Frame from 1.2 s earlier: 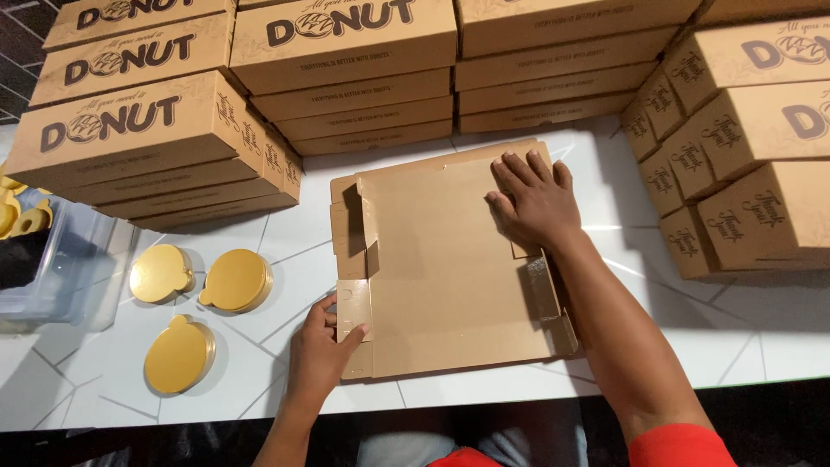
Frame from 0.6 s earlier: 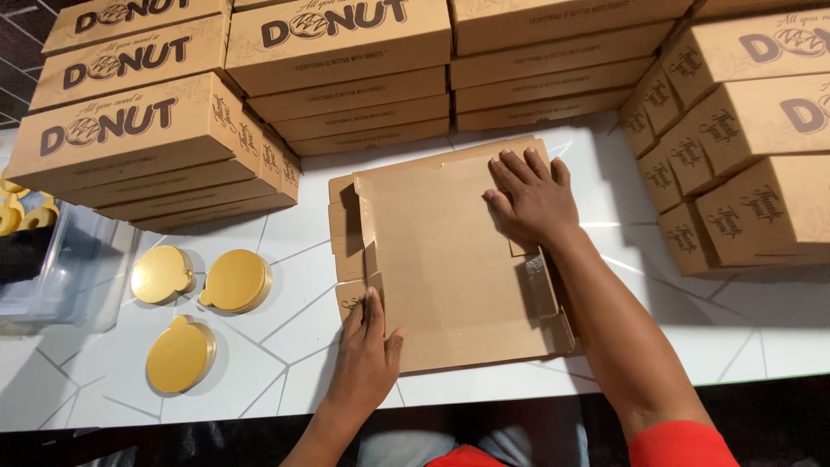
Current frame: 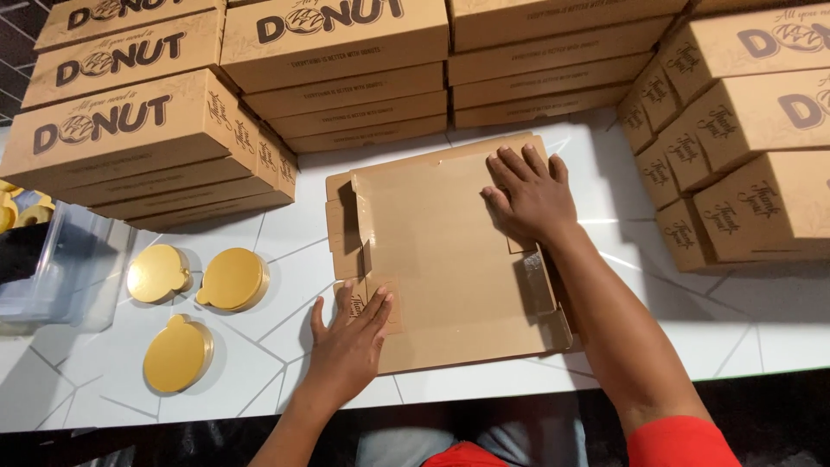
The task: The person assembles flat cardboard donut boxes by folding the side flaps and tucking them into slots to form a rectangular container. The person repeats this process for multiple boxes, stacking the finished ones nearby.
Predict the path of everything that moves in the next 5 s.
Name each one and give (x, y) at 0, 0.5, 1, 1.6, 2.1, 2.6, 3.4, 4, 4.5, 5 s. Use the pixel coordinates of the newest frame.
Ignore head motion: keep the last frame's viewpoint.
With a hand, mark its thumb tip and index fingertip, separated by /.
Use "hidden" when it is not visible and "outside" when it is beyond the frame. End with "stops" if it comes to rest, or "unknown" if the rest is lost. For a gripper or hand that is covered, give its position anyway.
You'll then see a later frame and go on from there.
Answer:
left hand: (382, 330)/(389, 300) (377, 322)/(382, 293) (380, 314)/(384, 278) (383, 303)/(383, 268) (380, 304)/(382, 275) (377, 305)/(380, 276) (380, 298)/(381, 268) (384, 319)/(383, 289) (383, 334)/(384, 294) (384, 328)/(387, 291)

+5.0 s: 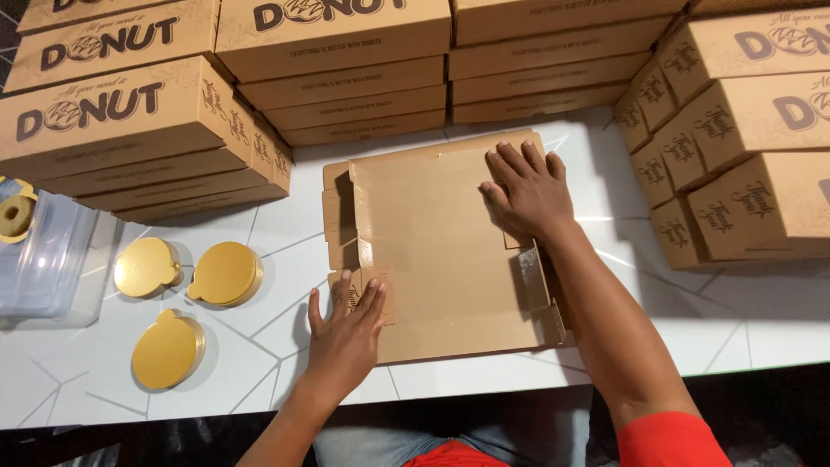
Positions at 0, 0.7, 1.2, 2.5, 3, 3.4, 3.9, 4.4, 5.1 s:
left hand: (379, 323)/(383, 286) (373, 354)/(371, 322) (368, 360)/(318, 332) (420, 422)/(385, 346) (423, 411)/(389, 340) (421, 411)/(390, 342) (419, 404)/(389, 343) (398, 368)/(392, 353) (391, 362)/(373, 328)
right hand: (487, 184)/(490, 156) (486, 185)/(489, 158) (486, 184)/(488, 158) (488, 185)/(490, 161) (487, 184)/(490, 156) (487, 184)/(490, 156) (488, 184)/(490, 158) (527, 168)/(522, 146) (561, 345)/(553, 296)

